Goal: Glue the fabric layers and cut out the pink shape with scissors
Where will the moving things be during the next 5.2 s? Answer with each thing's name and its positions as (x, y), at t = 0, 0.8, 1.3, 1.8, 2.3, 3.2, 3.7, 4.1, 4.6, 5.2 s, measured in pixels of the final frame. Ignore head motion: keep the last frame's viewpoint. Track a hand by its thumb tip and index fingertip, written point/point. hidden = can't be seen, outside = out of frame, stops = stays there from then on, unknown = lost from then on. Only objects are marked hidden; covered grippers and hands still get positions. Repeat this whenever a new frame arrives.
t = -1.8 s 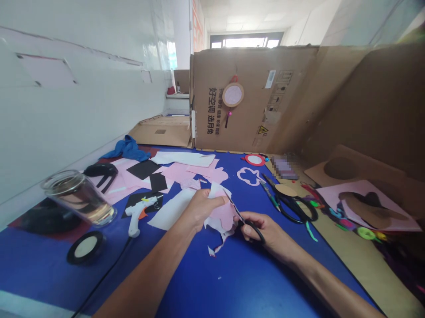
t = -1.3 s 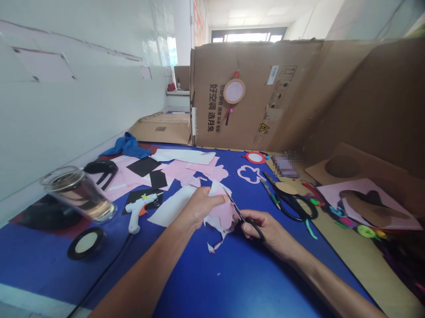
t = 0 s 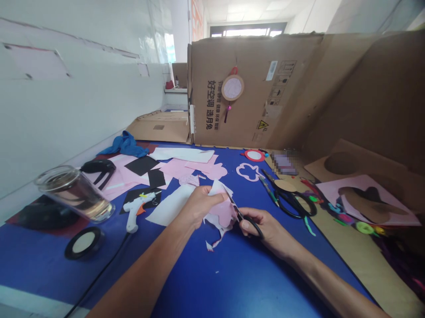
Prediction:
pink and white layered fabric piece: (220, 208) (223, 208) (224, 208) (223, 208) (223, 209) (225, 208) (226, 208) (226, 207) (228, 207) (230, 207)
right hand: (238, 222)/(232, 225) (240, 221)/(240, 227) stops

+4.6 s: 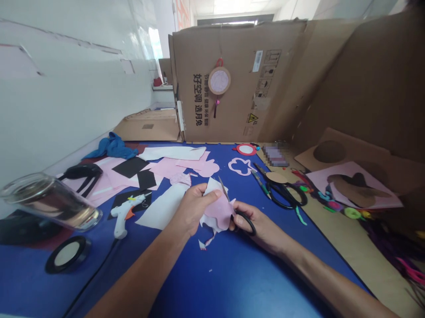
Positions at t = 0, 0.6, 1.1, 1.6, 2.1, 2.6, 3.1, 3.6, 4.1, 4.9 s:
small black-handled scissors: (234, 211) (235, 210) (235, 210) (235, 210) (235, 210) (236, 211) (238, 215) stops
left hand: (226, 191)/(221, 196) (226, 191)/(221, 195) (226, 191)/(221, 197) (227, 194)/(222, 198) (227, 193)/(222, 198) (227, 196)/(221, 201) (224, 199)/(220, 204) (225, 200)/(220, 205) (223, 202)/(219, 206) (222, 204)/(220, 207)
right hand: (233, 218)/(228, 222) (235, 217)/(231, 222) (234, 217)/(232, 223) (233, 218)/(232, 221) (234, 217)/(231, 221) (234, 221)/(233, 224) (234, 225)/(228, 224) (235, 226)/(229, 223) stops

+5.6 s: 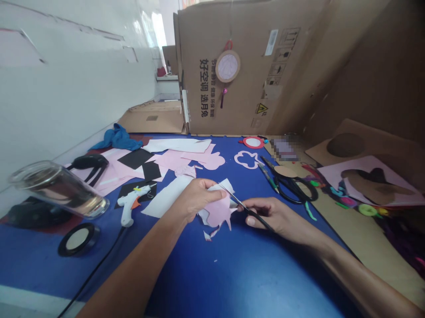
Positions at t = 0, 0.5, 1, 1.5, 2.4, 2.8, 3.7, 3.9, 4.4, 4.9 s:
small black-handled scissors: (246, 209) (247, 210) (248, 212) (251, 208) (259, 185) (249, 194) stops
pink and white layered fabric piece: (218, 204) (218, 206) (218, 207) (221, 205) (233, 171) (221, 176) stops
left hand: (226, 193)/(224, 196) (226, 194)/(223, 196) (228, 198)/(224, 199) (230, 194)/(225, 194) (229, 182)/(234, 182) (221, 176)/(226, 176) (231, 179)/(222, 173) (233, 180)/(223, 172) stops
right hand: (243, 220)/(236, 216) (243, 222)/(238, 218) (244, 224)/(238, 219) (248, 218)/(240, 215) (253, 189)/(244, 185) (241, 205)/(237, 196) (252, 204)/(236, 201) (255, 203)/(236, 200) (252, 201)/(234, 201) (249, 203)/(233, 202)

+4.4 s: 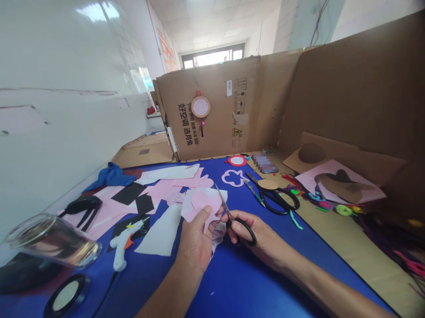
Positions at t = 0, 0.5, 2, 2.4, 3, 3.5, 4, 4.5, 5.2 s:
small black-handled scissors: (231, 217) (231, 219) (231, 220) (231, 221) (232, 221) (232, 221) (233, 221) (234, 223) (233, 226)
right hand: (232, 222)/(221, 224) (230, 225)/(221, 225) (230, 228)/(222, 228) (230, 228)/(222, 229) (228, 228)/(223, 231) (228, 229)/(223, 229) (229, 228)/(224, 229) (228, 229)/(225, 231) (229, 234)/(225, 234)

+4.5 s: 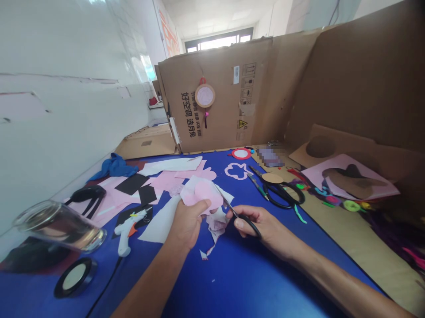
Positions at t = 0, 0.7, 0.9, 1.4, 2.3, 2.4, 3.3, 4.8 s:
left hand: (215, 200)/(209, 191) (213, 202)/(208, 193) (212, 203)/(208, 194) (212, 203)/(208, 193) (213, 202)/(210, 193) (213, 202)/(210, 193) (211, 202)/(209, 194) (221, 199)/(221, 201)
right hand: (231, 221)/(227, 223) (231, 225)/(227, 225) (232, 227)/(227, 227) (232, 228)/(227, 230) (231, 228)/(227, 228) (231, 228)/(227, 228) (233, 232)/(228, 232) (231, 222)/(229, 221)

